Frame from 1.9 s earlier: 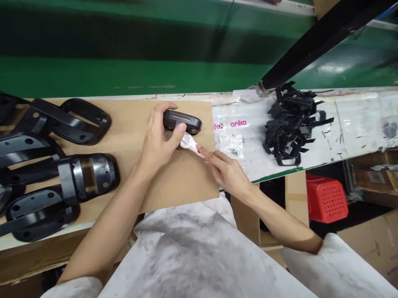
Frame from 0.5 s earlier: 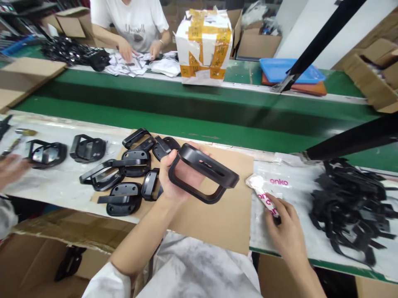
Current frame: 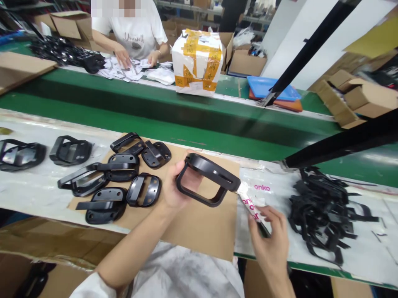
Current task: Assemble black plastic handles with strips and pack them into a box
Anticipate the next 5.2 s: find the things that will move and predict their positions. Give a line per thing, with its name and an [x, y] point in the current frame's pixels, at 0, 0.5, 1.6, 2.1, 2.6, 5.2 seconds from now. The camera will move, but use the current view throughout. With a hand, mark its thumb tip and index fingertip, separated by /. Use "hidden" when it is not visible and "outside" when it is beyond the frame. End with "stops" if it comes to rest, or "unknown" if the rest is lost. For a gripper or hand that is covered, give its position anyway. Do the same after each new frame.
black plastic handle: [207, 179] [228, 203] [157, 186] outside [42, 154] [42, 154]
black plastic handle: [156, 153] [156, 153] [156, 153] [156, 153] [156, 153] [214, 174]
hammer wrapped in white and pink plastic: [254, 212] [263, 217] stops
left hand: [182, 158]/[195, 160] [229, 226]/[220, 200] [77, 170]/[139, 163] outside [38, 116]/[28, 108] [212, 160]/[214, 165]
right hand: [252, 215]/[255, 209] [222, 202]/[224, 225] [219, 215]/[222, 227] unknown

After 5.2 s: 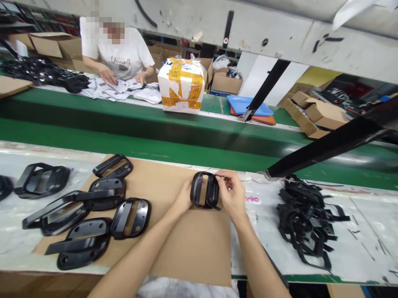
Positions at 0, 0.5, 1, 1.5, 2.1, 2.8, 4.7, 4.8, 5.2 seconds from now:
black plastic handle: [205, 190] [209, 192] [209, 195] [206, 190] [210, 198] [207, 194] [213, 189] [212, 191] [210, 192]
hammer wrapped in white and pink plastic: [261, 244] [261, 244] [261, 244] [261, 244] [261, 244] [261, 244] [261, 244] [261, 244] [247, 224]
thin black strip: [215, 195] [213, 177] [214, 179] [218, 175] [214, 181] hidden hidden hidden hidden
left hand: [202, 178]/[204, 182] [204, 177]/[206, 182] [205, 178]/[209, 182] [199, 172]/[205, 184] [206, 177]/[213, 184] [200, 174]/[200, 187] [214, 189]/[212, 186] [206, 187]/[210, 183] [199, 186]/[204, 176]
right hand: [218, 177]/[216, 176] [221, 182]/[216, 174] [220, 183]/[217, 179] [226, 179]/[226, 179] [220, 183]/[219, 180] [219, 185]/[219, 178] [206, 199]/[214, 173] [206, 205]/[217, 173] [241, 220]/[242, 220]

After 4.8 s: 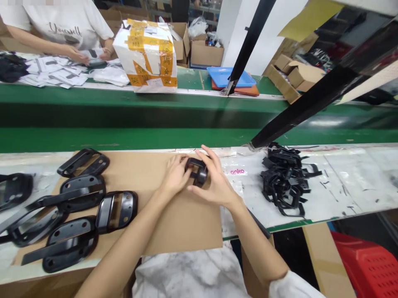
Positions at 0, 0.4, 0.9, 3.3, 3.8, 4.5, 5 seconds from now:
hammer wrapped in white and pink plastic: [254, 218] [234, 195] [228, 207] hidden [216, 196] [217, 194] [219, 193]
left hand: [191, 168]/[195, 164] [186, 169]/[189, 158] stops
right hand: [190, 186]/[196, 152] [228, 192]/[229, 192] [222, 189]/[212, 194] unknown

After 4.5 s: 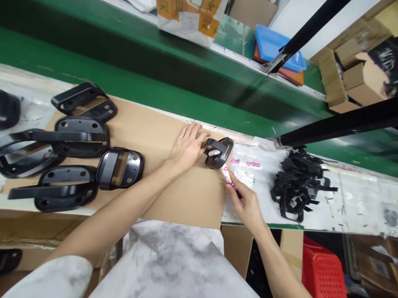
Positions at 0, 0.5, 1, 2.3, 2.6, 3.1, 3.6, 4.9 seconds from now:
black plastic handle: [218, 152] [218, 152] [218, 152] [223, 163] [219, 164] [217, 157] stops
hammer wrapped in white and pink plastic: [231, 182] [234, 181] [232, 180] [249, 173] [242, 168] [243, 190] [231, 192] [236, 177]
left hand: [204, 146]/[209, 136] [204, 146]/[209, 136] [204, 147]/[209, 136] [208, 145]/[205, 153] [206, 159]/[213, 148] [203, 150]/[213, 139] stops
right hand: [229, 186]/[227, 171] [230, 186]/[228, 170] [231, 184]/[228, 170] [240, 165]/[240, 176] [238, 159]/[238, 171] [241, 182]/[234, 175] [231, 189]/[233, 176] [237, 186]/[231, 169]

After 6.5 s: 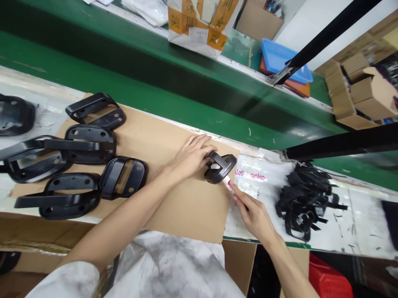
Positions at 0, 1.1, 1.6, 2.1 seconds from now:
black plastic handle: [220, 167] [196, 153] [215, 146] [223, 141]
hammer wrapped in white and pink plastic: [231, 190] [239, 198] [234, 202] [230, 197]
left hand: [207, 157]/[216, 150] [212, 156]/[212, 162] [220, 151]/[211, 157] [220, 154]/[210, 161]
right hand: [235, 199]/[228, 183] [238, 205]/[238, 188] [230, 197]/[232, 182] [226, 197]/[231, 183]

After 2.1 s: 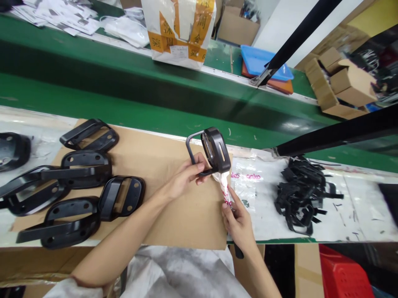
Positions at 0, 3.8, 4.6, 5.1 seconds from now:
black plastic handle: [90, 136] [203, 158] [203, 160] [202, 161]
hammer wrapped in white and pink plastic: [228, 201] [220, 194] stops
thin black strip: hidden [318, 175] [222, 145] [233, 135]
left hand: [208, 165]/[201, 171] [211, 150]/[206, 146] unknown
right hand: [224, 202]/[229, 187] [347, 178]/[341, 179] [241, 179]/[237, 178] [203, 180]/[196, 179]

